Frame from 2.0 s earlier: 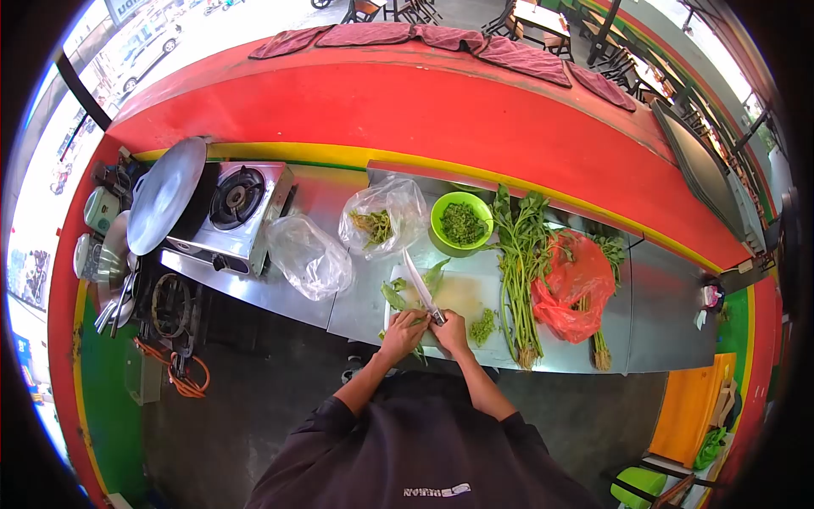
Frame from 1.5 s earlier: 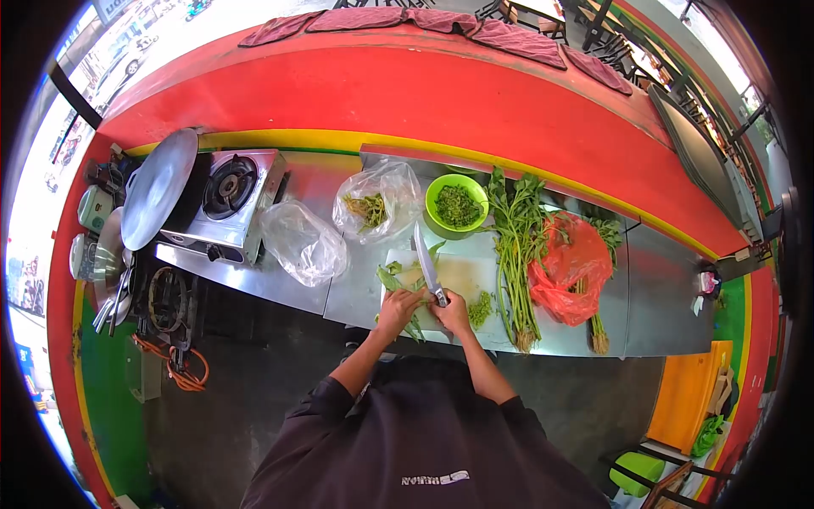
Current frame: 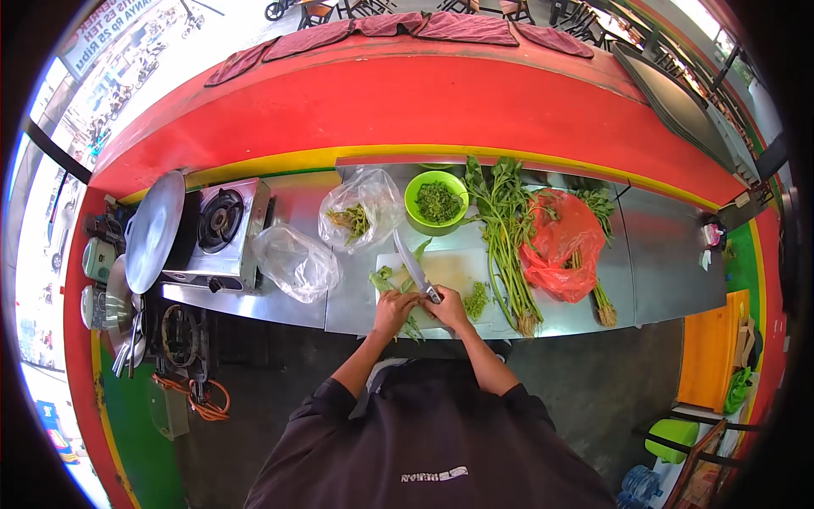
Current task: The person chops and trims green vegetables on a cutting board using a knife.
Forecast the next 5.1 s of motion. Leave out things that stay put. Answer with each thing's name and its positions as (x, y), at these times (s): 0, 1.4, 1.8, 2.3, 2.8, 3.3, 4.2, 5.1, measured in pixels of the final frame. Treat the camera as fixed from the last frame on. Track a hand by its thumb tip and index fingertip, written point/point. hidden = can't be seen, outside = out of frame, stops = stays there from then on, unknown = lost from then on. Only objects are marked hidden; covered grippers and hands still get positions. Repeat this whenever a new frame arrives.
steel kitchen knife: (415, 267) (410, 269) (410, 269) (422, 262) (443, 296) (433, 302) (431, 293) (420, 301)
right hand: (423, 300)/(424, 297) (419, 301)/(426, 293) (419, 300)/(427, 295) (429, 290)/(433, 283) (451, 323)/(453, 311) (444, 330)/(444, 315) (443, 320)/(447, 306) (389, 282)/(388, 276)

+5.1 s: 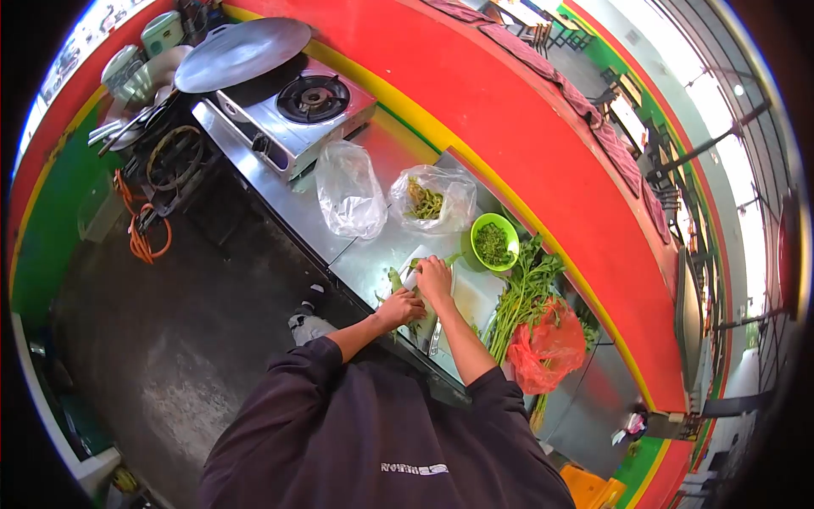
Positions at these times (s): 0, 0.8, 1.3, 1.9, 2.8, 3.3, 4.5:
loose leafy green sprig: (445, 262) (445, 264) (466, 273) hidden hidden hidden hidden
right hand: (417, 273)/(420, 268) (418, 273)/(419, 267) (468, 261)/(472, 259) (441, 314)/(444, 310) (441, 304)/(446, 288) (430, 321)/(431, 314) (433, 317)/(436, 309)

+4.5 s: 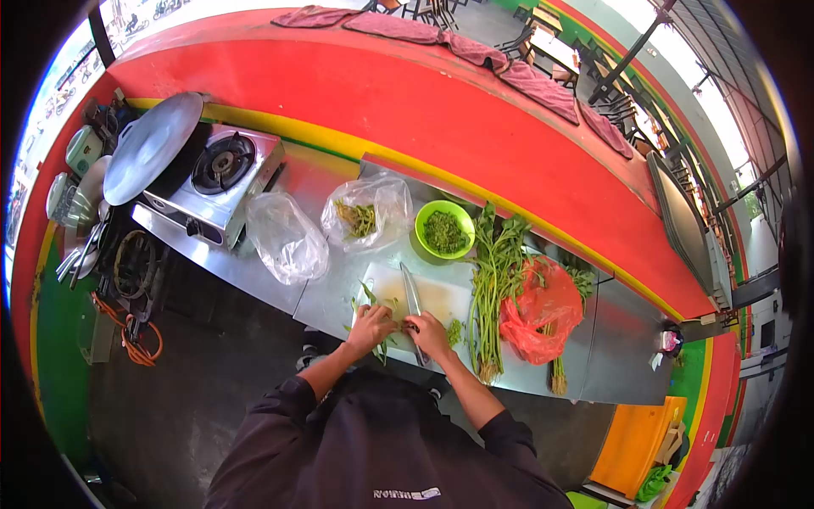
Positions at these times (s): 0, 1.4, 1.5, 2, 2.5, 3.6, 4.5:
right hand: (406, 329)/(406, 320) (410, 331)/(408, 323) (410, 330)/(409, 321) (409, 332)/(406, 323) (412, 332)/(407, 324) (402, 312)/(404, 304) (422, 292)/(416, 290)

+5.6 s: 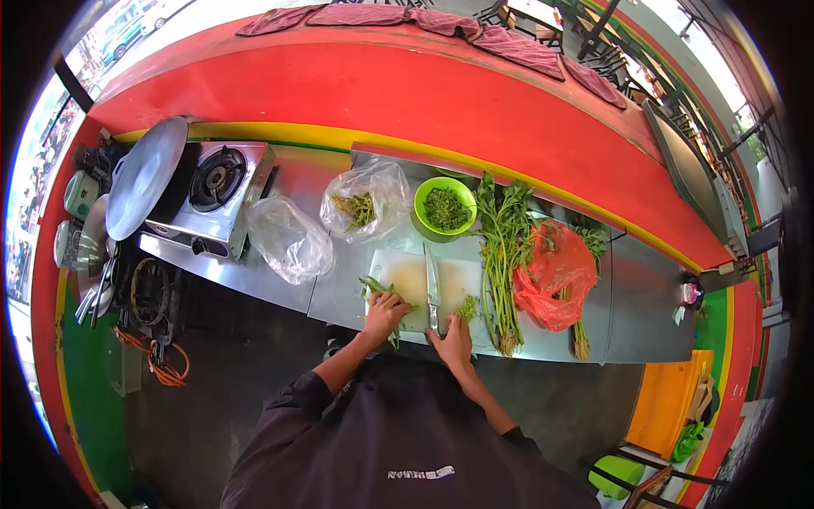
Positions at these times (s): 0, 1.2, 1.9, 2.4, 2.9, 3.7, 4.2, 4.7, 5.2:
steel kitchen knife: (432, 291) (445, 311) (445, 303) (440, 293) stops
left hand: (408, 312)/(411, 307) (423, 301)/(426, 299) stops
right hand: (431, 330)/(449, 317) (445, 356)/(452, 331) (444, 334)/(446, 319) (435, 324)/(440, 308) (432, 325)/(438, 307) (437, 330)/(441, 313) (434, 322)/(439, 305) stops

